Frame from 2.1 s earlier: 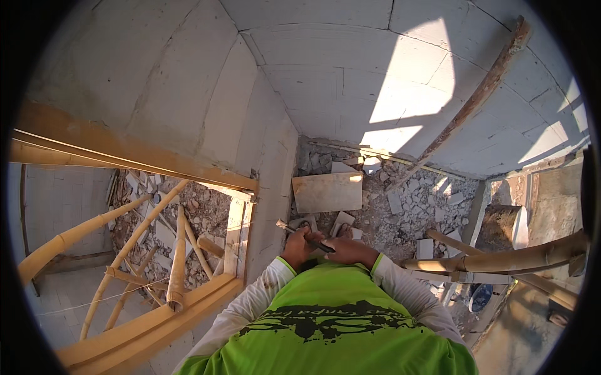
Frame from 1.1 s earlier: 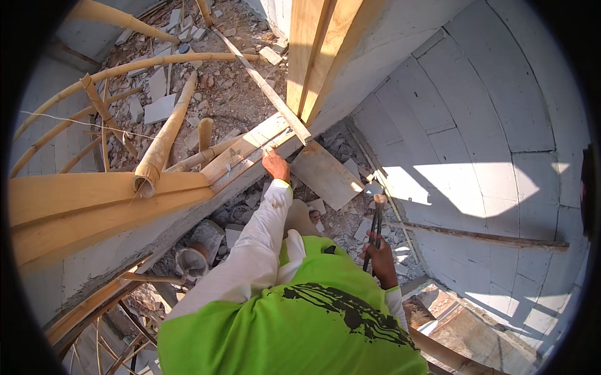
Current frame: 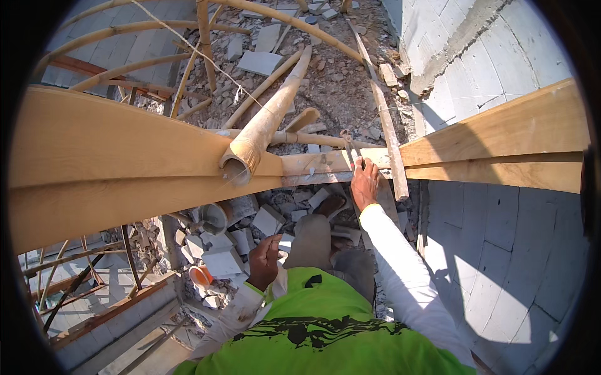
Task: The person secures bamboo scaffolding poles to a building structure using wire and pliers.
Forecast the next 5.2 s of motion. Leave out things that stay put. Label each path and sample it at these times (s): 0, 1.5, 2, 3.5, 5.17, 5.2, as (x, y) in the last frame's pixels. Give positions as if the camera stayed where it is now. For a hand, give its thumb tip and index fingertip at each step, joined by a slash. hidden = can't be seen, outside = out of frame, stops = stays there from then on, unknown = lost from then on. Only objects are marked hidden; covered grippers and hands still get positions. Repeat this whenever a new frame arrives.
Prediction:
metal pliers: (352, 155) (394, 269) hidden hidden hidden hidden
left hand: (274, 243)/(278, 237) (525, 316)/(518, 318) unknown
right hand: (359, 172)/(362, 157) outside unknown

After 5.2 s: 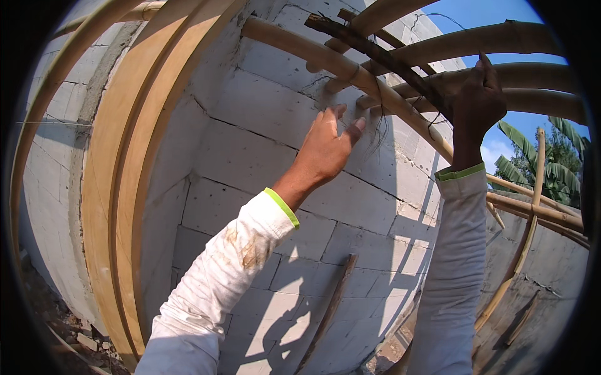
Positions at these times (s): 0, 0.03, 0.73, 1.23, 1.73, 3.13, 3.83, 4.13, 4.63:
thin tie wire strands: (399, 54) (397, 53) (360, 93) (354, 101) (377, 124) (378, 138) (374, 194) (391, 197) (404, 181)
left hand: (362, 121)/(342, 108) (359, 127)/(337, 111) (287, 162)/(278, 145) (320, 83)/(316, 92) (369, 64)/(374, 70) (378, 73)/(373, 80) (364, 66)/(359, 73) (365, 66)/(361, 74) (366, 65)/(365, 72)
right hand: (480, 66)/(481, 57) (477, 59)/(477, 51) (422, 34)/(423, 37) (436, 33)/(432, 28) (436, 43)/(434, 38) (434, 99)/(433, 100) (431, 141)/(425, 131) (445, 144)/(435, 140) (446, 142)/(438, 126)

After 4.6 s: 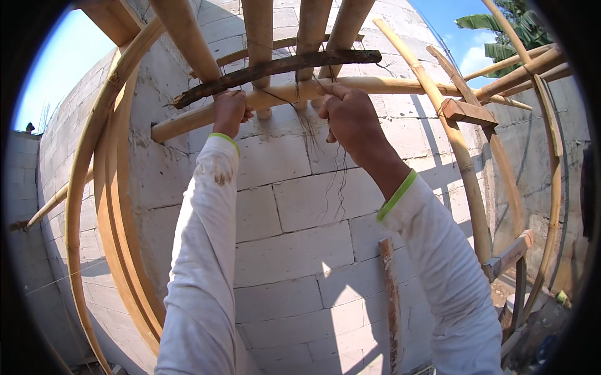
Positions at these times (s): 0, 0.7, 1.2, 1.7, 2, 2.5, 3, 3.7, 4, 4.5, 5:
thin tie wire strands: (342, 159) (303, 132) (311, 150) (294, 171) (293, 168) (290, 118) (313, 169) (291, 119) (281, 102) (297, 98) (304, 98)
left hand: (244, 91)/(249, 96) (233, 97)/(238, 103) (242, 81)/(250, 90) (229, 48)/(242, 45) (231, 32)/(240, 32) (294, 127)/(297, 122) (316, 179)/(312, 163) (282, 134)/(290, 138) (273, 106)/(284, 109) (292, 83)/(294, 85) (313, 108)/(299, 103)
right hand: (325, 100)/(319, 89) (269, 38)/(278, 49) (288, 51)/(290, 53) (262, 90)/(261, 87) (257, 102)/(255, 102) (283, 83)/(292, 72) (356, 67)/(353, 62) (319, 34)/(331, 20) (282, 34)/(294, 23) (289, 113)/(293, 92) (317, 67)/(310, 65)

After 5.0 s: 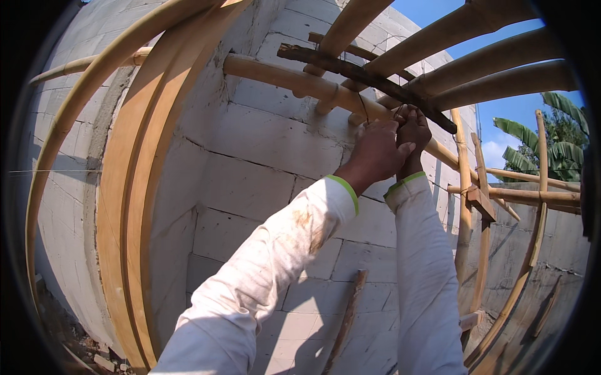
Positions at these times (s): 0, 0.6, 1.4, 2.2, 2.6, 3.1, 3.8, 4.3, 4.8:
thin tie wire strands: (394, 127) (372, 132) (381, 144) (383, 143) (361, 136) (353, 129) (350, 125) (397, 151) (430, 171)
left hand: (410, 144)/(393, 130) (352, 133)/(336, 132) (331, 90)/(327, 99) (338, 96)/(331, 110) (343, 102)/(332, 115) (325, 95)/(313, 105) (303, 98)/(293, 110) (323, 84)/(314, 95) (341, 79)/(346, 86)
right hand: (413, 109)/(407, 103) (409, 103)/(405, 98) (420, 98)/(417, 94) (416, 102)/(414, 98) (413, 92)/(407, 88) (417, 91)/(414, 84) (418, 90)/(412, 82) (436, 101)/(428, 95) (449, 112)/(441, 105)

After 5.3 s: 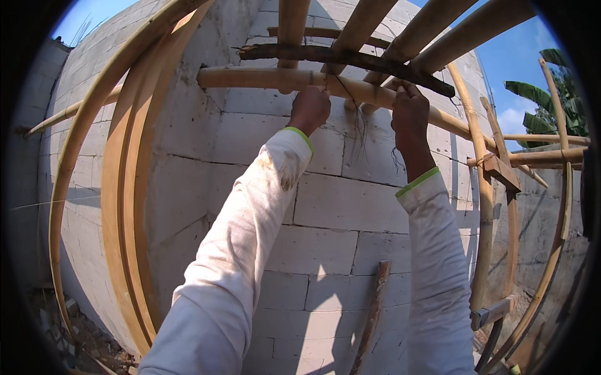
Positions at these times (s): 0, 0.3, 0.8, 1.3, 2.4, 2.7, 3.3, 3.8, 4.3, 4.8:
thin tie wire strands: (395, 150) (331, 115) (351, 98) (356, 87) (379, 89) (382, 88) (377, 91) (377, 88) (364, 111) (332, 91)
left hand: (327, 90)/(327, 94) (338, 128)/(340, 135) (365, 130)/(360, 123) (349, 100)/(352, 107) (323, 90)/(319, 97) (330, 90)/(322, 97) (322, 90)/(318, 98) (376, 64)/(365, 71) (354, 117)/(348, 112) (311, 94)/(308, 95)
right hand: (400, 88)/(393, 83) (364, 87)/(359, 84) (349, 90)/(347, 94) (374, 86)/(379, 82) (390, 81)/(394, 82) (390, 83)/(395, 86) (390, 60)/(398, 61) (340, 99)/(349, 100) (377, 136)/(368, 138) (348, 80)/(338, 79)

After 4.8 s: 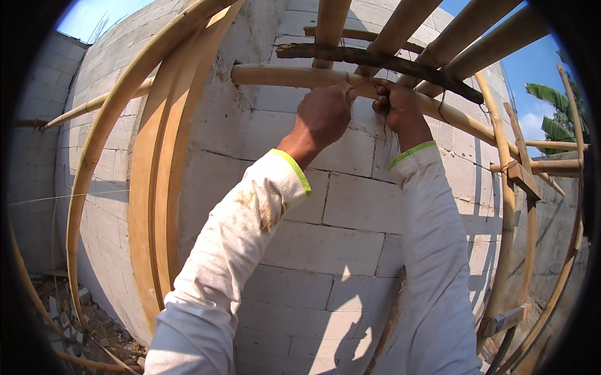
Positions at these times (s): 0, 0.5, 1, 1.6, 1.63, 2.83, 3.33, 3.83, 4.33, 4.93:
thin tie wire strands: (368, 91) (388, 131) (368, 100) (344, 122) (342, 127) outside outside outside outside (287, 350)
left hand: (349, 94)/(345, 94) (395, 145)/(399, 141) (373, 76)/(378, 79) (347, 119)/(353, 124) (344, 124)/(351, 128) outside outside outside (265, 355)/(273, 360) (228, 311)/(231, 309)
right hand: (382, 81)/(373, 80) (378, 91)/(377, 88) (398, 82)/(398, 85) (422, 53)/(424, 48) (423, 52)/(425, 47) (348, 359)/(344, 364) (332, 371)/outside outside outside outside

